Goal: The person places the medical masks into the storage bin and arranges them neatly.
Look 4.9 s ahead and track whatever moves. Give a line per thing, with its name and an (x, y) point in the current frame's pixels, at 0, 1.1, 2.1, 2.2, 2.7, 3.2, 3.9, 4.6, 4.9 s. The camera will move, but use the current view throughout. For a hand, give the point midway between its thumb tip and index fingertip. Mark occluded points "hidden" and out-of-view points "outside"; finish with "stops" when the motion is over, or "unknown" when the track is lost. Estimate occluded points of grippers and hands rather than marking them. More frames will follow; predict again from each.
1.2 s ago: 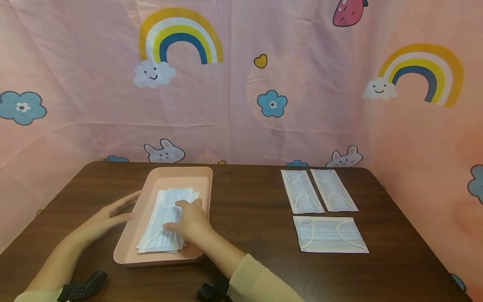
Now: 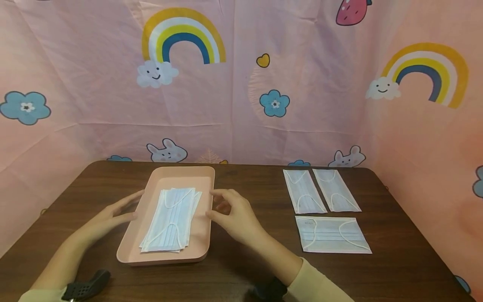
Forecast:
right hand: (201, 202) (281, 214) (336, 223) (341, 224) (350, 229) (350, 231) (345, 229) (343, 227) (344, 223)

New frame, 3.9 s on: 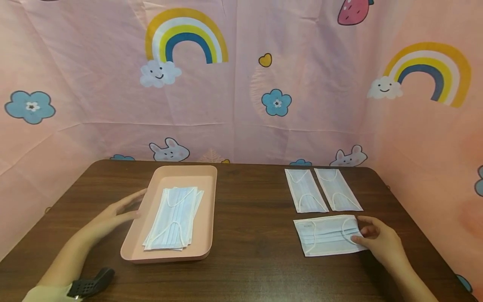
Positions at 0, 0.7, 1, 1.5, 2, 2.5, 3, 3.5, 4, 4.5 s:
light blue medical mask: (331, 236) (331, 237) (333, 233) (333, 232) (329, 230) (313, 223) (292, 212) (263, 203) (241, 198) (215, 194)
right hand: (346, 228) (344, 226) (346, 222) (345, 219) (339, 211) (322, 202) (301, 192) (274, 181) (252, 175) (224, 171)

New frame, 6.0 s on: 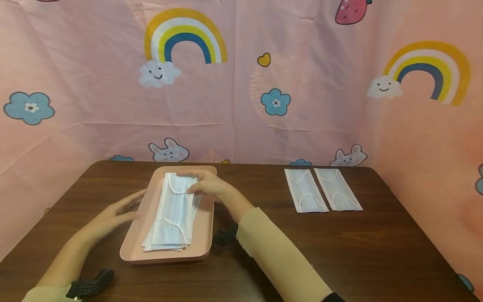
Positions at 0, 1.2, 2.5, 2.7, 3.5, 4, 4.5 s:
light blue medical mask: (174, 209) (170, 219) stops
right hand: (174, 184) (174, 197) (173, 191) (181, 191) (225, 188) (254, 185) (282, 184)

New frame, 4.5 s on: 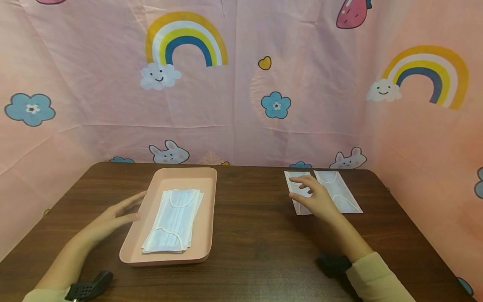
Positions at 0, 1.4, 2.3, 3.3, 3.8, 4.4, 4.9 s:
light blue medical mask: (338, 191) (338, 191) (337, 192) (342, 195) (345, 198) (348, 201) (353, 195)
right hand: (282, 186) (334, 184) (335, 187) (340, 189) (340, 193) (343, 200) (349, 195)

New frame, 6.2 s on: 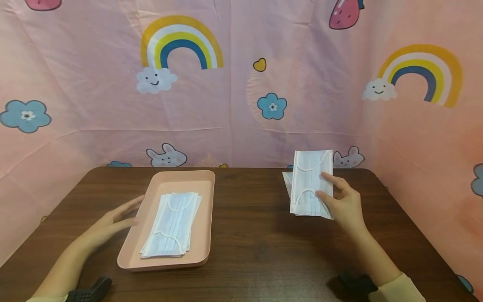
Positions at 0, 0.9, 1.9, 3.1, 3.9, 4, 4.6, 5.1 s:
light blue medical mask: (312, 184) (257, 195) (204, 202) (172, 211) (169, 223) stops
right hand: (311, 183) (256, 193) (202, 199) (171, 204) (169, 214) (169, 215) (170, 220) (170, 221)

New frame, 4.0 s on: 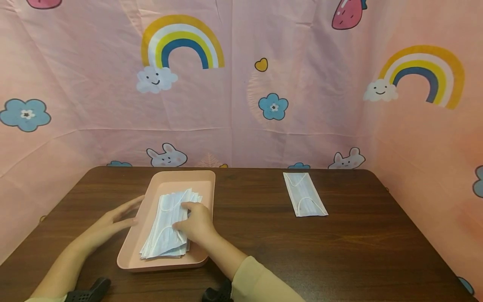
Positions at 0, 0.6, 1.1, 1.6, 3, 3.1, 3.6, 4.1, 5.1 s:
right hand: (170, 215) (171, 221) (171, 221) (169, 216) (201, 205) (206, 205) (239, 193) (269, 185) (301, 182)

